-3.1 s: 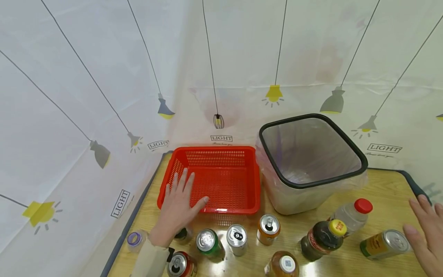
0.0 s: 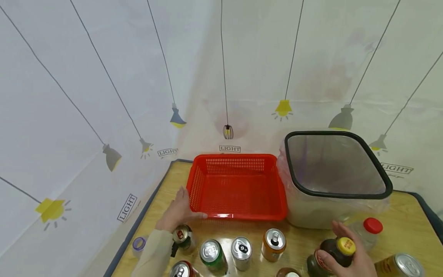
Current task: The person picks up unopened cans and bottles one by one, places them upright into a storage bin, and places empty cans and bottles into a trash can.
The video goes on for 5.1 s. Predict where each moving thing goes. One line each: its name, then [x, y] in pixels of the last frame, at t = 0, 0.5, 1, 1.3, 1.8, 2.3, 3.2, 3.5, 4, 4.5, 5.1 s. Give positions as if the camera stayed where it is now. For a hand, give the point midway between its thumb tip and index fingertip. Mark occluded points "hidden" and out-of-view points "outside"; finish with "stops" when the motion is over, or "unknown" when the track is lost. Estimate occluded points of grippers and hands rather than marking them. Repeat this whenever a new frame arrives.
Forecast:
cola bottle with yellow cap: [328, 256] [330, 257] [335, 248] [328, 225] [273, 191] [254, 173] [260, 174] stops
right hand: [322, 229] [318, 236] [324, 228] [315, 209] [262, 176] [243, 159] [252, 157] [254, 156] [258, 158] [267, 183] [364, 220]

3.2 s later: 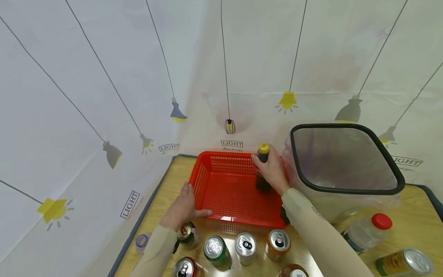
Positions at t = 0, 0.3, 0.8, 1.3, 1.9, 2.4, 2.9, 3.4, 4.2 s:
clear water bottle with red cap: [364, 235] [364, 235] [364, 235] [364, 235] [364, 235] [364, 235] [369, 235] [369, 238] [375, 245]
right hand: [255, 152] [257, 151] [261, 153] [271, 179] [373, 217] [383, 211] [361, 215] [360, 218] [355, 220]

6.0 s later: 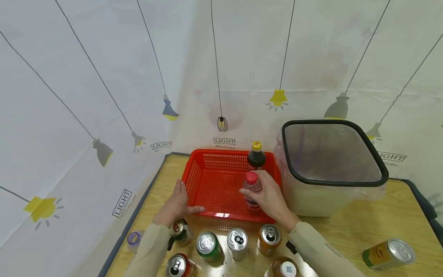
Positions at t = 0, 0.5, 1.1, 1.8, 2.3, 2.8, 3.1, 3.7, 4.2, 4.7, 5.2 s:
clear water bottle with red cap: [253, 192] [257, 186] stops
short can with gold top and red tab: [181, 232] [181, 232] [181, 232] [181, 232] [181, 232] [181, 232] [181, 232] [181, 232] [181, 229] [179, 227] [179, 205]
left hand: [195, 192] [195, 192] [195, 192] [195, 192] [191, 182] [159, 184] [151, 192] [181, 206] [186, 218] [187, 217] [187, 197]
right hand: [244, 181] [250, 173] [259, 181] [276, 217] stops

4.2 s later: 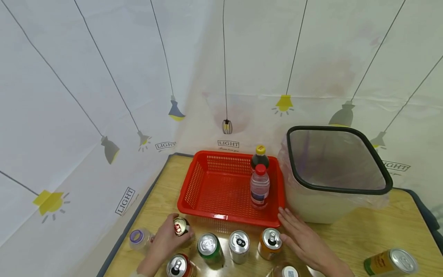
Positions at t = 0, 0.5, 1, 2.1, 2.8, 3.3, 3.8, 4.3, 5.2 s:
short can with gold top and red tab: [183, 230] [181, 227] [183, 205] [234, 167] [244, 175] [249, 176] [247, 179] stops
left hand: [188, 219] [189, 218] [191, 197] [236, 160] [244, 171] [248, 172] [244, 171] [233, 173] [223, 172]

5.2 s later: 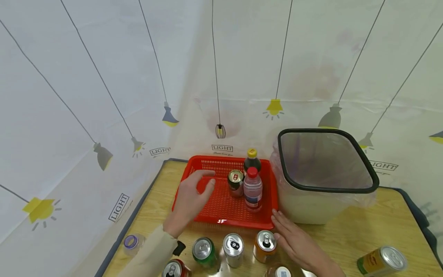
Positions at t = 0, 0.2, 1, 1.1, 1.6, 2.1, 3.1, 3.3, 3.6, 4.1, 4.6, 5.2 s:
slim silver can with black tab: [233, 250] [233, 250] [233, 250] [233, 250] [233, 250] [236, 247] [229, 198] [225, 183] [221, 175] stops
left hand: [216, 175] [219, 183] [246, 227] [247, 229] [244, 230] [245, 235] [237, 183] [231, 166] [225, 158] stops

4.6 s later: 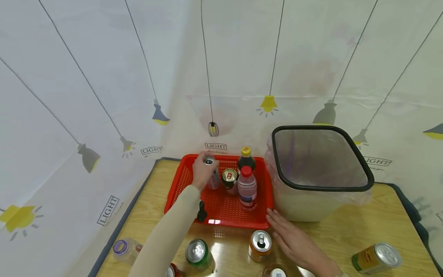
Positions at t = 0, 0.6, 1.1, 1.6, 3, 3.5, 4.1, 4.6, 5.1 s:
left hand: [217, 157] [218, 158] [218, 162] [210, 155] [195, 183] [207, 213] [211, 236] [209, 243] [206, 252]

